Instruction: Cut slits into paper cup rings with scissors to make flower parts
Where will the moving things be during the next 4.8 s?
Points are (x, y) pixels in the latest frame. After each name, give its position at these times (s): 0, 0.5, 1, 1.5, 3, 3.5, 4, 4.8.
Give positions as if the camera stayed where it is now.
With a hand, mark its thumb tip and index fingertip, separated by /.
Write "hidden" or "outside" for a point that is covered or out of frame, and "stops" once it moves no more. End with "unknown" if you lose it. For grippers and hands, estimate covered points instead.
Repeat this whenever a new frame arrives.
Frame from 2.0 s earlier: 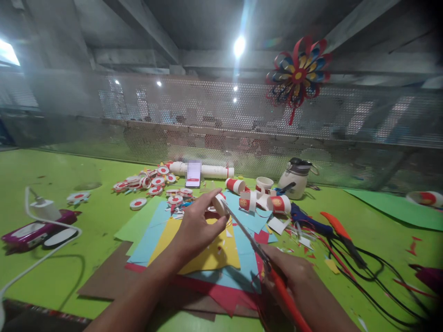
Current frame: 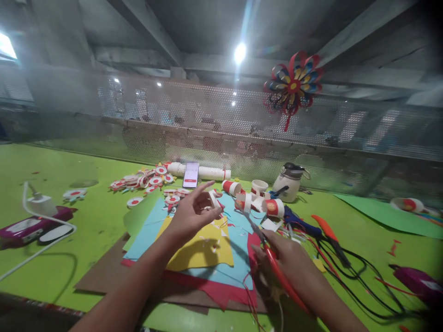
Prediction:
large scissors with red and yellow handles: (269, 253) (258, 265) (258, 265) (258, 265) (286, 250) (275, 260) (279, 263) (279, 265)
shallow white paper cup bottom ring: (214, 200) (226, 215) (233, 223) (238, 227) (211, 201) (218, 205) stops
left hand: (220, 209)/(215, 187) (232, 226)/(228, 208) (239, 236)/(239, 215) (243, 239)/(240, 224) (205, 199)/(216, 196) (214, 205)/(222, 195) (217, 206)/(224, 196) (217, 209)/(225, 197)
right hand: (259, 249)/(256, 244) (250, 227)/(246, 227) (241, 221)/(236, 225) (245, 228)/(237, 232) (281, 259)/(266, 238) (275, 260)/(258, 266) (278, 260)/(262, 274) (277, 262)/(270, 281)

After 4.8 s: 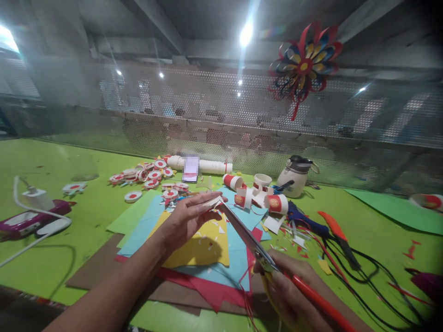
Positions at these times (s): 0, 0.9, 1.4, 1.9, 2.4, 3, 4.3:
large scissors with red and yellow handles: (276, 273) (275, 272) (268, 269) (271, 273) (272, 275) (258, 250) (263, 291)
shallow white paper cup bottom ring: (214, 201) (207, 196) (210, 200) (214, 204) (216, 219) (212, 213) (220, 220)
left hand: (211, 206)/(220, 193) (201, 196)/(214, 190) (204, 198)/(219, 192) (210, 206)/(223, 193) (220, 209)/(223, 202) (215, 212)/(219, 203) (224, 215)/(228, 208)
right hand: (273, 270)/(265, 288) (268, 273)/(257, 281) (262, 275)/(249, 271) (266, 274)/(251, 274) (262, 266)/(255, 281) (263, 255)/(259, 242) (226, 231)/(224, 231)

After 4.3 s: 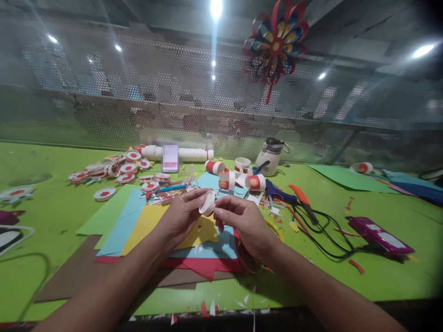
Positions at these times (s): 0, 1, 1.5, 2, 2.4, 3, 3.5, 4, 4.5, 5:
shallow white paper cup bottom ring: (207, 203) (212, 198) (210, 194) (216, 197) (217, 196) (209, 192) (201, 194) (198, 186) (199, 190) (208, 199)
left hand: (210, 197)/(213, 191) (211, 200)/(213, 186) (207, 197)/(210, 177) (211, 203)/(215, 178) (212, 202)/(215, 181) (211, 197)/(210, 182) (198, 187)/(202, 177) (195, 188)/(201, 173) (188, 181)/(206, 175) (201, 185)/(217, 191)
right hand: (214, 211)/(211, 211) (219, 215)/(220, 218) (222, 201)/(218, 209) (228, 201)/(222, 213) (226, 204)/(222, 212) (219, 207)/(220, 217) (215, 213)/(217, 221) (216, 211)/(216, 217) (217, 212)/(215, 217) (226, 203)/(222, 203)

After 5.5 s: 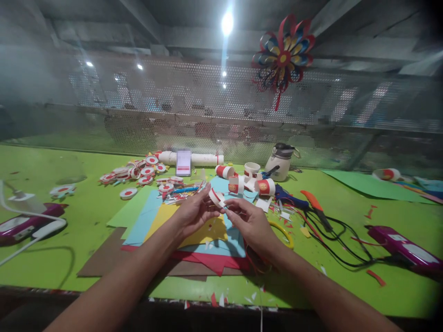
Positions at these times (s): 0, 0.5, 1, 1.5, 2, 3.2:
shallow white paper cup bottom ring: (217, 198) (216, 199) (218, 203) (224, 206) (226, 201) (219, 193)
left hand: (211, 186)/(221, 192) (212, 187)/(222, 194) (217, 192)/(223, 202) (223, 195)/(230, 206) (219, 201)/(227, 194) (214, 193)/(221, 190)
right hand: (227, 211)/(223, 206) (226, 212)/(222, 209) (223, 214)/(221, 213) (228, 211)/(228, 218) (233, 222)/(228, 213) (227, 207)/(226, 204)

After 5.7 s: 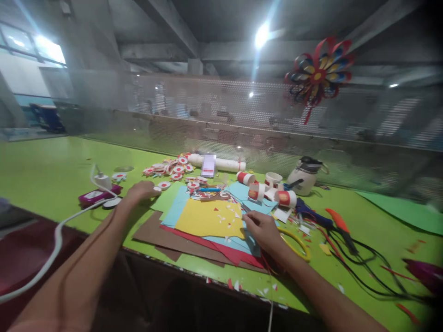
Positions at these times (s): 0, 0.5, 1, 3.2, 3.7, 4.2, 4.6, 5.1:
cut red and white paper cup: (256, 191) (256, 191) (256, 191) (256, 191) (255, 194) (253, 196) (247, 204) (249, 202)
right hand: (241, 217)/(240, 216) (243, 213)/(242, 209) (262, 196)/(262, 192) (261, 191)/(261, 188) (263, 192)/(258, 190) (264, 193)/(259, 190) (265, 196)/(259, 196) (268, 196)/(264, 195)

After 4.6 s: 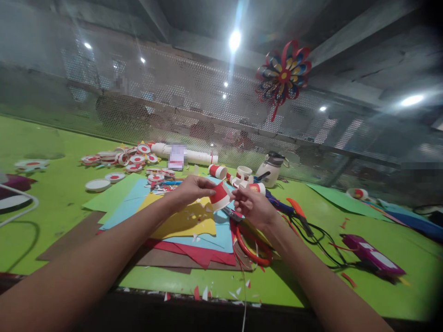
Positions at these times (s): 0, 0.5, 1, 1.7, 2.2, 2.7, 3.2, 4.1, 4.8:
large scissors with red and yellow handles: (245, 234) (245, 234) (245, 234) (245, 234) (245, 234) (245, 234) (245, 234) (244, 227) (248, 224)
cut red and white paper cup: (220, 196) (223, 193) (233, 190) (230, 190) (227, 193) (231, 187) (232, 180) (215, 189) (208, 176)
left hand: (217, 193)/(220, 191) (215, 192)/(219, 191) (219, 200)/(221, 199) (214, 181)/(218, 189) (224, 188)/(220, 196) (227, 190)/(227, 196) (227, 187)/(228, 190) (216, 190)/(212, 193) (207, 175)/(205, 177)
right hand: (239, 187)/(233, 188) (242, 187)/(237, 187) (249, 181)/(245, 180) (240, 190)/(245, 177) (238, 190)/(242, 177) (240, 188)/(245, 174) (242, 188)/(249, 172) (249, 229)/(247, 226) (249, 231)/(244, 222)

